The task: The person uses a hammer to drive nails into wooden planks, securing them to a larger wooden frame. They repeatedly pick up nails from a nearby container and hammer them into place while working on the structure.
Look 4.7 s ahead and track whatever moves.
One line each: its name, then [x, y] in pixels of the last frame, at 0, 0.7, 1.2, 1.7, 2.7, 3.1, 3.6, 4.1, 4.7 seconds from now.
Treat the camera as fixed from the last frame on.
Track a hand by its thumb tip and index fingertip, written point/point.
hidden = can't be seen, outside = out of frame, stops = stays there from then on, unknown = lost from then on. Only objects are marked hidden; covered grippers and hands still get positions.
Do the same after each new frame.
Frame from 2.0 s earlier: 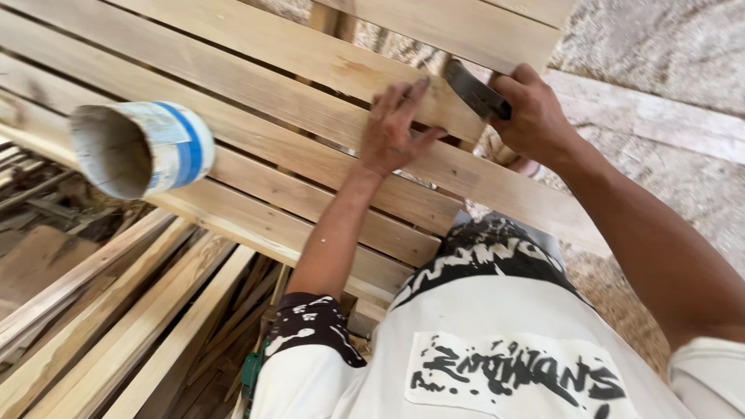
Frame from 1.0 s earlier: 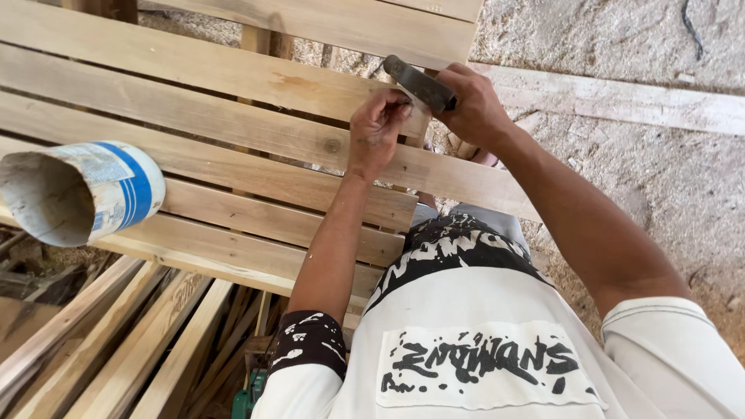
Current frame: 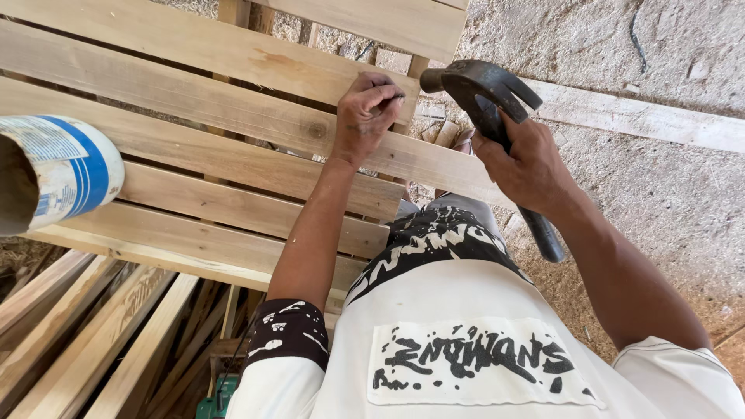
black claw hammer: [495, 126] [471, 128] [459, 127] [472, 127] [508, 163] [496, 154] [476, 138] [483, 135] [476, 135]
left hand: [400, 97]/[402, 95] [403, 100]/[405, 93] [406, 100]/[407, 100] [406, 99]/[407, 96] [367, 114]/[373, 55] stops
right hand: [481, 138]/[483, 147] [451, 138]/[458, 128] [444, 142]/[457, 136] [445, 146]/[455, 127] [490, 171]/[501, 159] [477, 162]/[484, 131] [464, 155]/[475, 112] [469, 155]/[478, 121] [468, 155]/[483, 118]

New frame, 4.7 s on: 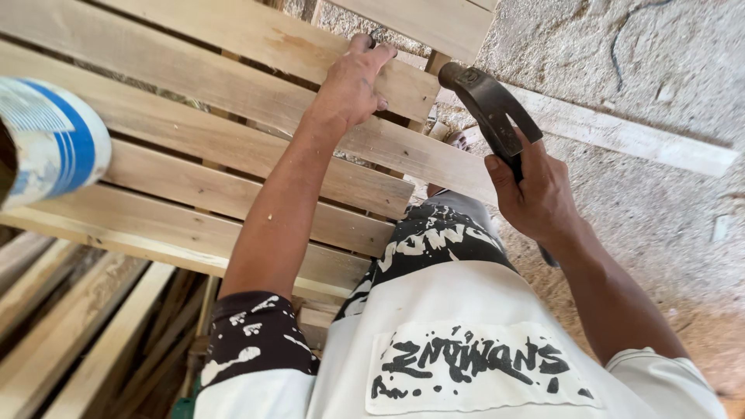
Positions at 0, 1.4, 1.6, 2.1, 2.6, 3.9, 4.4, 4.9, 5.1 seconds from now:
black claw hammer: [503, 140] [493, 106] [493, 75] [535, 118] [529, 116] [475, 123] [465, 121] [483, 121] [539, 153]
left hand: [382, 109]/[394, 52] [392, 116]/[385, 50] [391, 116]/[387, 50] [385, 116]/[384, 49] [392, 117]/[384, 49] [395, 121]/[387, 56] [392, 115]/[388, 43] [386, 110]/[384, 43] [391, 113]/[386, 43]
right hand: [494, 159]/[511, 123] [494, 128]/[496, 154] [508, 128]/[500, 152] [519, 85]/[514, 111] [505, 87]/[510, 116] [474, 146]/[490, 146] [468, 145]/[479, 140] [474, 140]/[488, 134] [481, 145]/[494, 147]

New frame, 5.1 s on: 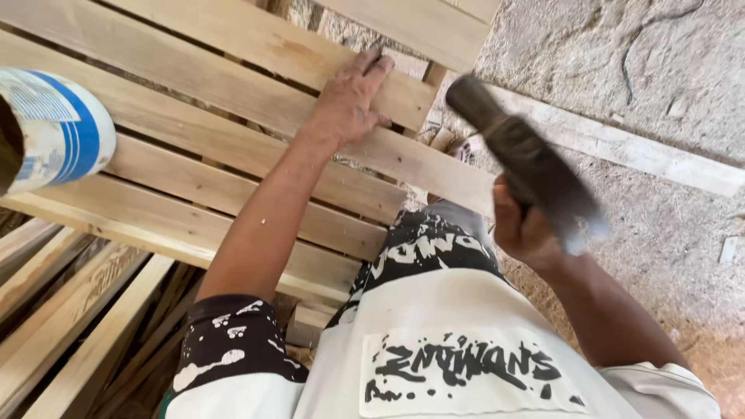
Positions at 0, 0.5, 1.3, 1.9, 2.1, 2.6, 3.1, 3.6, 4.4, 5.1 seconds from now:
black claw hammer: [530, 169] [470, 142] [608, 219] [588, 230] [582, 243] [555, 260] [588, 145] [490, 84] [478, 103] [482, 100]
pale wooden plank with edge knot: [407, 27] [407, 27] [407, 27] [407, 27] [407, 27] [407, 27] [407, 27] outside outside outside
left hand: [389, 121]/[387, 53] [390, 129]/[390, 61] [105, 165]/[96, 143] [5, 136]/outside [9, 134]/outside [3, 125]/[2, 120] outside/[26, 91] [418, 72]/[402, 26] [404, 67]/[392, 42] [402, 62]/[390, 40]
right hand: [473, 158]/[486, 160] [465, 165]/[484, 155] [580, 217]/[585, 226] [564, 231]/[568, 241] [560, 243]/[562, 254] [534, 260]/[538, 273] [564, 129]/[570, 135] [473, 48]/[474, 51] [469, 66]/[469, 74] [468, 62]/[468, 68]

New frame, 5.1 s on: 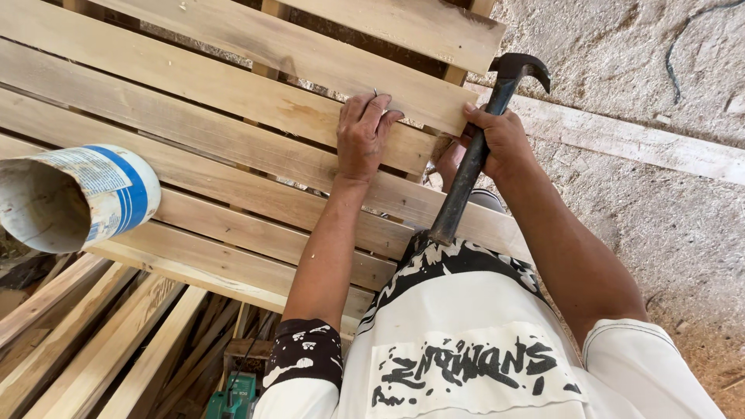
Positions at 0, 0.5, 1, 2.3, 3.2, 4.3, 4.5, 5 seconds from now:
black claw hammer: [483, 140] [483, 141] [486, 140] [480, 139] [481, 140] [485, 137] [504, 148] [476, 136]
pale wooden plank with edge knot: [297, 51] [297, 53] [279, 53] [269, 27] [277, 33] stops
small metal nail: [375, 94] [375, 92] [375, 95] [414, 99] [443, 98] [432, 97] [442, 105] [443, 106]
left hand: [401, 114]/[387, 97] [400, 113]/[387, 97] [402, 117]/[388, 101] [412, 104]/[419, 96] [442, 101]/[447, 94] [435, 105]/[445, 98] stops
right hand: [467, 105]/[468, 109] [468, 104]/[468, 108] [471, 106]/[472, 108] [469, 107]/[476, 113] [469, 105]/[474, 111] [483, 161]/[499, 163] [488, 163]/[498, 153] [484, 165]/[500, 164]

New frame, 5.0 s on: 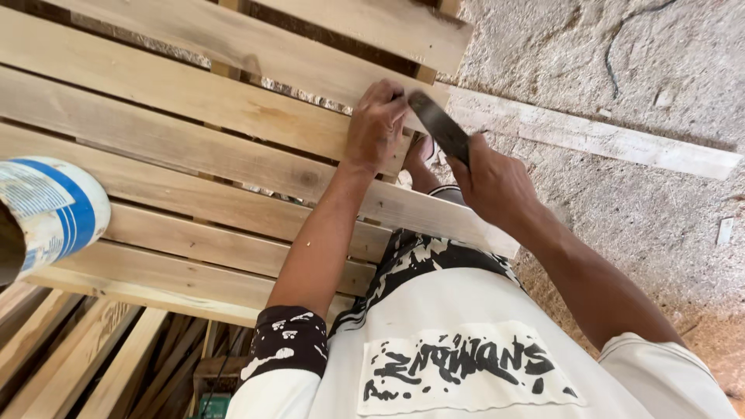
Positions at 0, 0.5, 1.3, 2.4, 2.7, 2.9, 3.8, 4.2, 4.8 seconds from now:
black claw hammer: [451, 137] [497, 141] [481, 150] [519, 143] [478, 137] [533, 121] [470, 55] stops
pale wooden plank with dark-stained edge: [367, 23] [367, 23] [367, 23] [367, 23] [367, 23] [367, 23] [382, 6] outside [320, 21]
left hand: [408, 105]/[413, 102] [400, 94]/[401, 74] [387, 100]/[393, 61] [391, 104]/[392, 66] [388, 98]/[392, 61] [390, 97]/[392, 57] [395, 85]/[387, 60] [390, 84]/[382, 61] [28, 181]/[30, 177]
right hand: [459, 166]/[474, 164] [480, 152]/[487, 145] [472, 167]/[478, 150] [490, 173]/[501, 153] [470, 146]/[476, 139] [502, 124]/[517, 103] [446, 67]/[457, 49] [443, 67]/[452, 41] [450, 69]/[463, 53]

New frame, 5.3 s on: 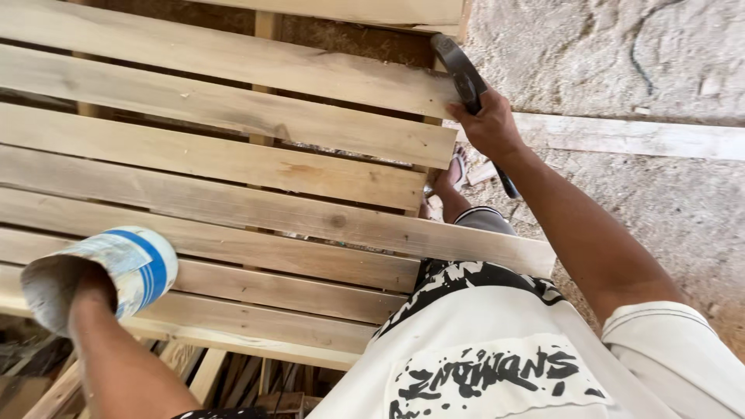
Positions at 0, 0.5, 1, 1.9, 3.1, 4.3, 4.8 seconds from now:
black claw hammer: [470, 95] [486, 91] [479, 91] [478, 98] [485, 102] [487, 117] [518, 90]
pale wooden plank with dark-stained edge: [239, 56] [295, 74] [293, 70] [250, 38] [266, 56] [290, 63] [290, 63]
left hand: [92, 250]/[88, 257] [104, 263]/[102, 263] [62, 266]/[68, 253] [433, 89]/[437, 81] [434, 85]/[439, 76] [439, 90]/[444, 84] [430, 113]/[434, 80]
right hand: [454, 107]/[467, 110] [457, 104]/[470, 106] [457, 104]/[466, 104] [452, 106]/[458, 105] [464, 107]/[471, 111] [489, 134]/[496, 122] [487, 110]/[499, 118]

